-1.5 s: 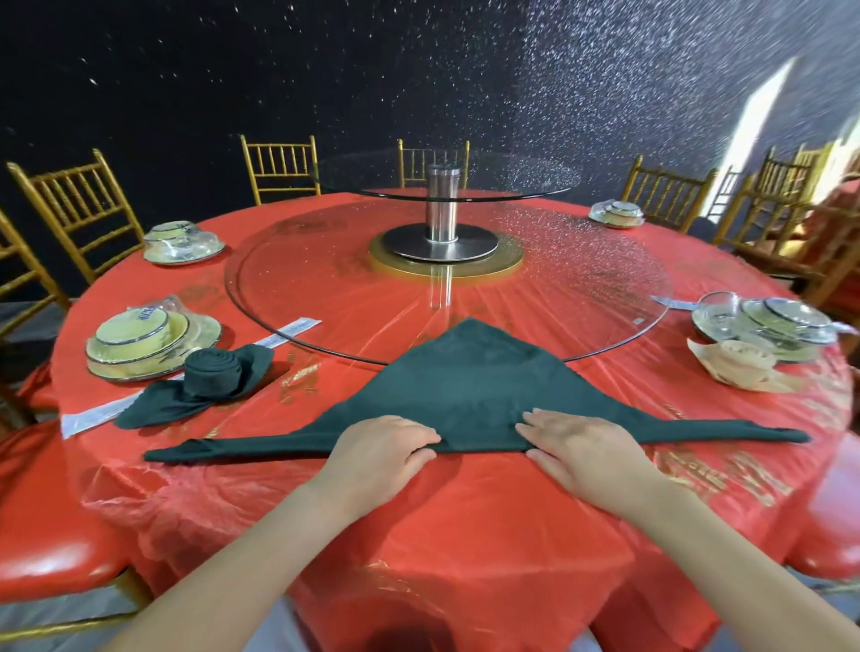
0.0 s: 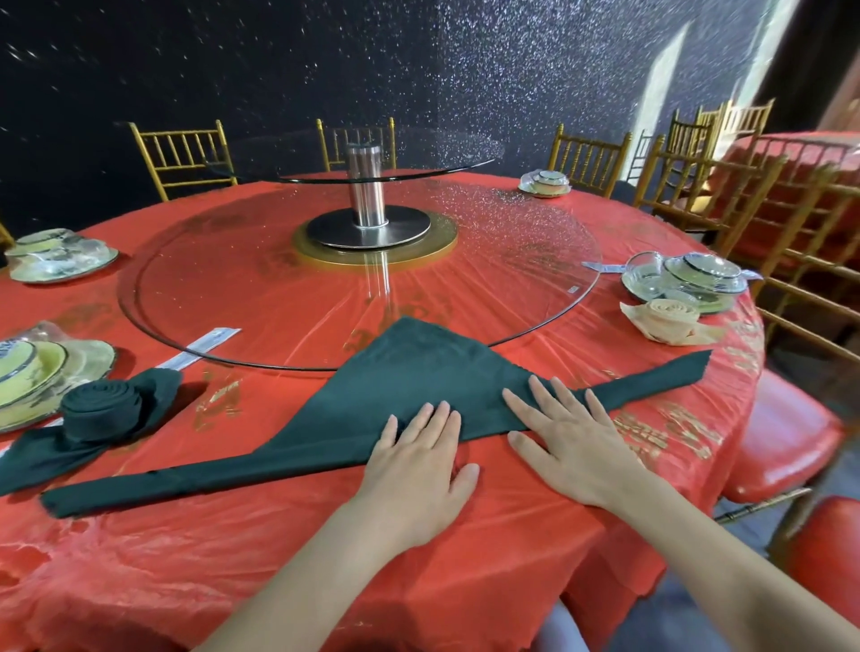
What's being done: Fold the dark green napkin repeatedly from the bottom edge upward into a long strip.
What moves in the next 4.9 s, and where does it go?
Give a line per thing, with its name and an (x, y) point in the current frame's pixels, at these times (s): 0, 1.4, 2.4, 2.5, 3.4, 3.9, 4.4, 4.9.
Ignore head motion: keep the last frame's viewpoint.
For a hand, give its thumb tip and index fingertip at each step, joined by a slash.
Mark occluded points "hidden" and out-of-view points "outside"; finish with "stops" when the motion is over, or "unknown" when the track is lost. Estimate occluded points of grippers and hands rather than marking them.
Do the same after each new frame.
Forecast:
dark green cloth napkin: (410, 393) (419, 397) (407, 392) (411, 387) (399, 394) (392, 396) (395, 395) (407, 388)
left hand: (474, 456)/(453, 402) (529, 465)/(496, 391) (509, 481)/(460, 401) (467, 488)/(418, 407) (333, 535)/(311, 429) (204, 557)/(193, 454) (144, 536)/(148, 456) (374, 455)/(376, 416)
right hand: (516, 435)/(502, 383) (657, 388)/(661, 363) (496, 454)/(491, 383) (492, 457)/(490, 382) (432, 461)/(404, 406) (430, 465)/(402, 408) (428, 466)/(402, 409) (427, 449)/(409, 401)

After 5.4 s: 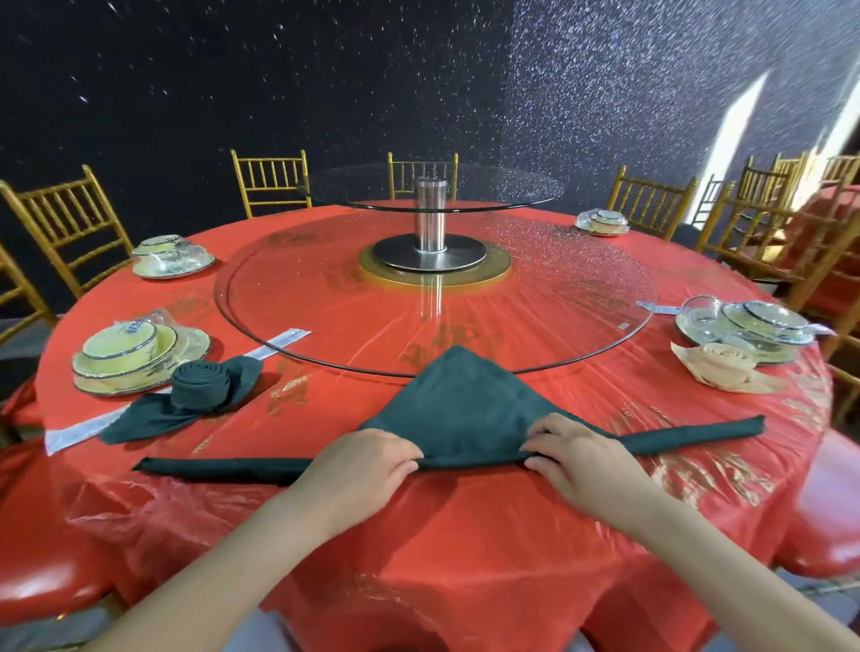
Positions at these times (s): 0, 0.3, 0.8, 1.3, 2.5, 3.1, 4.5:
dark green cloth napkin: (460, 419) (459, 419) (455, 408) (453, 404) (451, 414) (455, 411) (440, 411)
left hand: (417, 456)/(412, 460) (421, 434)/(430, 416) (508, 472)/(496, 418) (514, 476)/(497, 419) (577, 476)/(545, 415) (578, 474)/(545, 416) (369, 498)/(355, 422)
right hand: (522, 448)/(508, 437) (530, 447)/(521, 437) (533, 456)/(517, 405) (566, 444)/(567, 401) (687, 433)/(686, 405) (574, 446)/(561, 399) (461, 469)/(439, 414)

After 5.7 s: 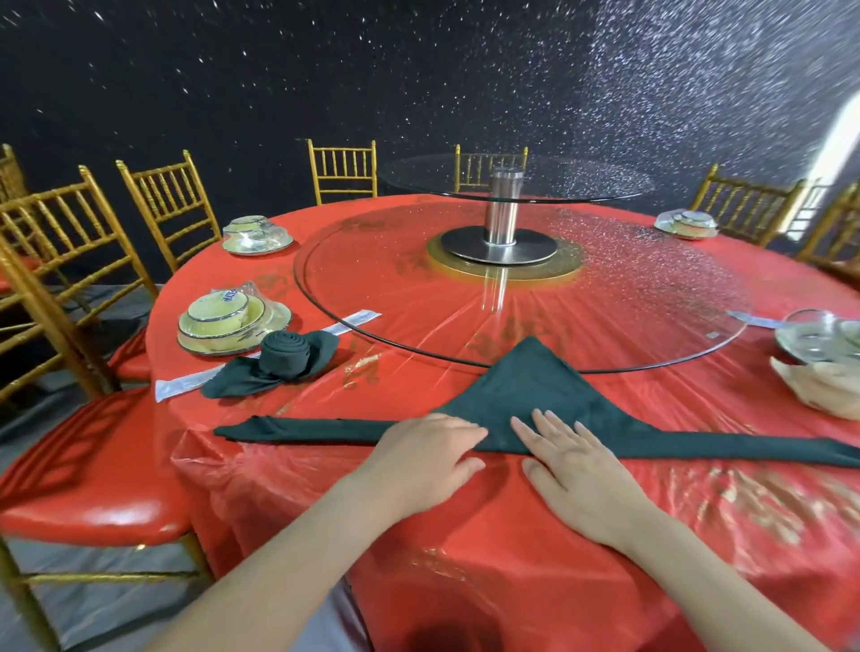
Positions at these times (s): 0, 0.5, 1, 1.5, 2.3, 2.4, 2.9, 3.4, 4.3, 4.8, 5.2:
dark green cloth napkin: (527, 401) (531, 409) (544, 426) (535, 411) (528, 413) (521, 418) (531, 419) (527, 421) (537, 405) (549, 421) (527, 420)
left hand: (485, 450)/(490, 414) (492, 431)/(484, 424) (492, 428)/(491, 426) (622, 476)/(601, 420) (646, 484)/(622, 425) (691, 473)/(665, 426) (697, 476)/(676, 428) (700, 479)/(676, 428) (620, 489)/(581, 415) (554, 482)/(520, 412) (495, 481)/(479, 410)
right hand: (530, 458)/(511, 407) (598, 450)/(582, 430) (624, 454)/(616, 440) (634, 462)/(605, 413) (684, 460)/(696, 418) (685, 460)/(697, 417) (777, 455)/(778, 425) (848, 456)/outside (691, 457)/(682, 413) (622, 464)/(595, 409) (562, 468)/(534, 412)

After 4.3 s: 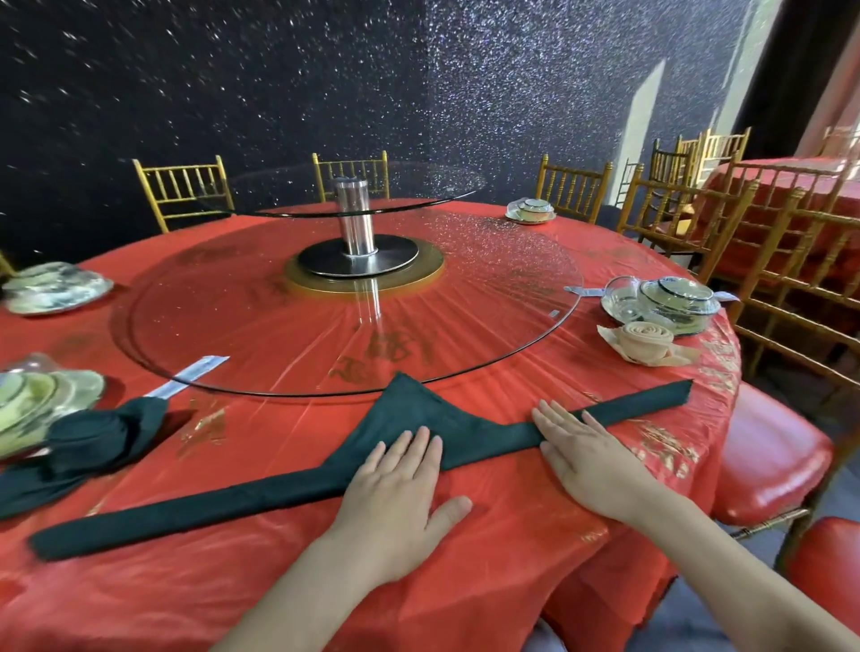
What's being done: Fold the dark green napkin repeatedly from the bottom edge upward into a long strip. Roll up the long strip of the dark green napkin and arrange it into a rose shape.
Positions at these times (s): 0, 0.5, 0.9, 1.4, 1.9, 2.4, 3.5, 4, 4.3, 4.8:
dark green cloth napkin: (396, 423) (404, 440) (380, 447) (371, 445) (386, 444) (500, 431) (500, 435) (490, 426) (493, 423) (504, 425)
left hand: (473, 495)/(439, 423) (412, 507)/(380, 436) (348, 528)/(335, 446) (232, 566)/(251, 476) (221, 583)/(258, 481) (396, 537)/(386, 513) (301, 501)/(327, 514) (306, 531)/(321, 527) (338, 502)/(334, 492) (351, 499)/(352, 484)
right hand: (541, 436)/(530, 396) (471, 470)/(451, 414) (407, 496)/(396, 431) (403, 499)/(396, 434) (418, 480)/(406, 434) (538, 452)/(520, 407) (290, 543)/(313, 534) (313, 535)/(327, 558) (324, 530)/(337, 556) (310, 546)/(341, 542)

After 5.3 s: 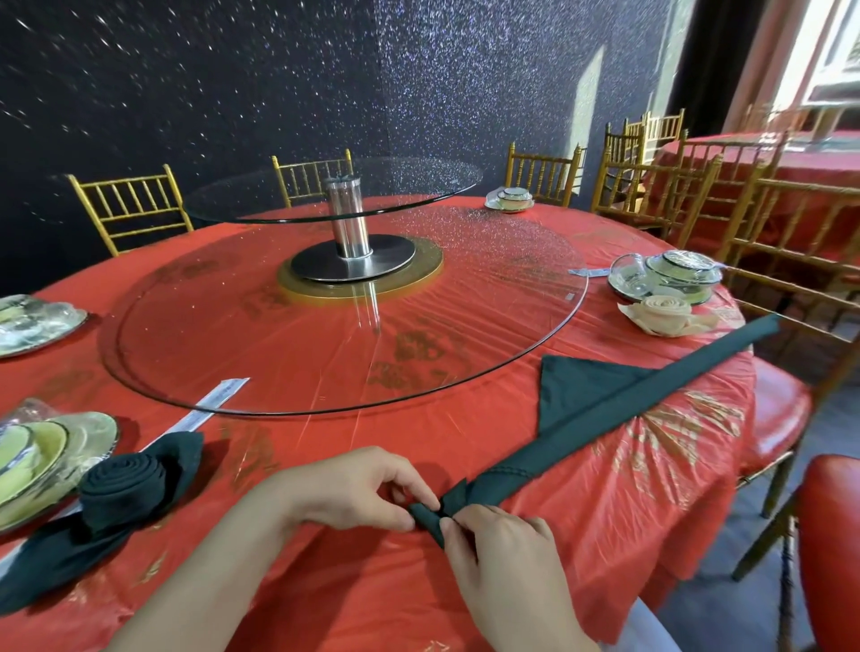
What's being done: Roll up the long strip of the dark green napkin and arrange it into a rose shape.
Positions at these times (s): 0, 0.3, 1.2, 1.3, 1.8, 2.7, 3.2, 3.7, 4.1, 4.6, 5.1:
dark green cloth napkin: (587, 406) (589, 406) (590, 404) (591, 405) (594, 401) (605, 398) (603, 394) (606, 400) (605, 423) (613, 418) (613, 439)
left hand: (414, 520)/(442, 509) (431, 509)/(451, 502) (459, 479)/(475, 481) (470, 471)/(484, 469) (491, 457)/(503, 456) (535, 432)/(547, 433) (553, 429)/(565, 429) (545, 452)/(565, 429) (567, 480)/(582, 473) (585, 476)/(602, 441) (571, 514)/(589, 485)
right hand: (448, 520)/(459, 548) (459, 514)/(475, 550) (478, 500)/(494, 515) (483, 497)/(502, 499) (501, 477)/(513, 495) (553, 453)/(556, 460) (546, 470)/(564, 460) (561, 456)/(566, 454) (584, 475)/(588, 482) (589, 479)/(595, 455) (580, 519)/(583, 478)

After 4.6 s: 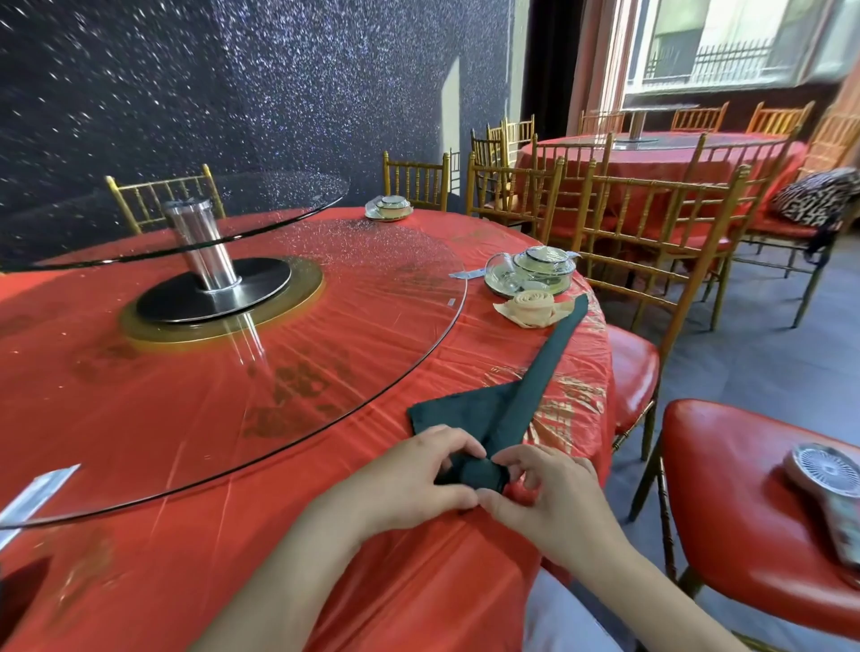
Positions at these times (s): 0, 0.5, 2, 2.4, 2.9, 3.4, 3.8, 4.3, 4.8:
dark green cloth napkin: (494, 425) (496, 446) (520, 471) (517, 467) (518, 480) (521, 479) (524, 475) (523, 453) (534, 428)
left hand: (477, 489)/(489, 448) (468, 533)/(481, 497) (526, 497)/(520, 479) (526, 514)/(522, 456) (525, 509)/(523, 470) (523, 531)/(525, 464) (534, 501)/(535, 461) (546, 447)/(531, 423) (545, 475)/(542, 408)
right hand: (477, 496)/(484, 464) (470, 544)/(475, 492) (534, 515)/(530, 484) (531, 487)/(527, 466) (531, 525)/(521, 479) (548, 422)/(536, 405) (525, 424)/(514, 395) (544, 482)/(541, 432) (550, 410)/(539, 390)

